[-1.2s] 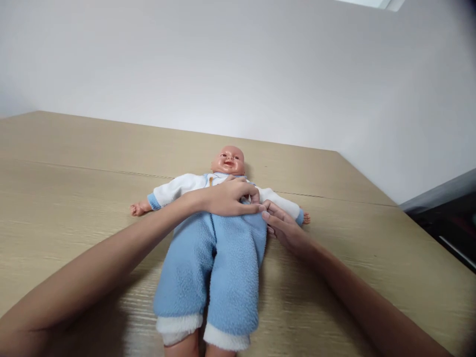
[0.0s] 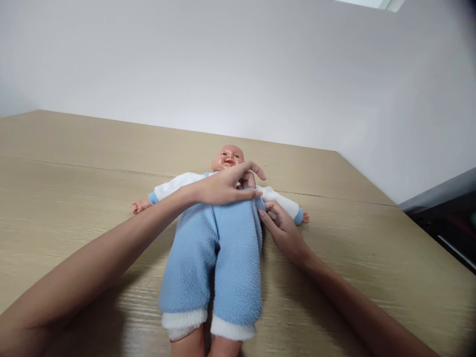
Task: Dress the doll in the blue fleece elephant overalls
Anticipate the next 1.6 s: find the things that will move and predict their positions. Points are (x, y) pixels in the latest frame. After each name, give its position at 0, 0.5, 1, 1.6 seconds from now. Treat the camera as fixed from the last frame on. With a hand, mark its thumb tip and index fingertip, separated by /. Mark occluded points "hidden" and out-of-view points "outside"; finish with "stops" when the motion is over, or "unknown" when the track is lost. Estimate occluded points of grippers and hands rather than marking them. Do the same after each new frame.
left hand: (263, 194)/(265, 181) (260, 195)/(255, 187) (271, 209)/(273, 184) (268, 200)/(273, 185)
right hand: (260, 210)/(259, 213) (276, 218)/(279, 209) (289, 221)/(292, 206) (270, 228)/(269, 211)

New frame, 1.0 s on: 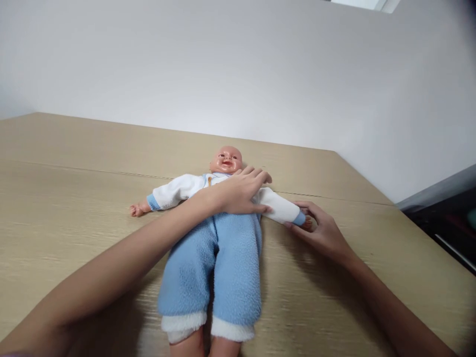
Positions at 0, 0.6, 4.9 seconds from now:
baby doll in white shirt: (222, 210) (219, 211) (207, 194)
blue fleece overalls: (216, 252) (214, 253) (193, 235)
left hand: (269, 210)/(270, 185) (265, 202)/(270, 186) (207, 129)/(215, 143)
right hand: (287, 222)/(290, 207) (267, 229)/(267, 212) (262, 253)/(272, 256)

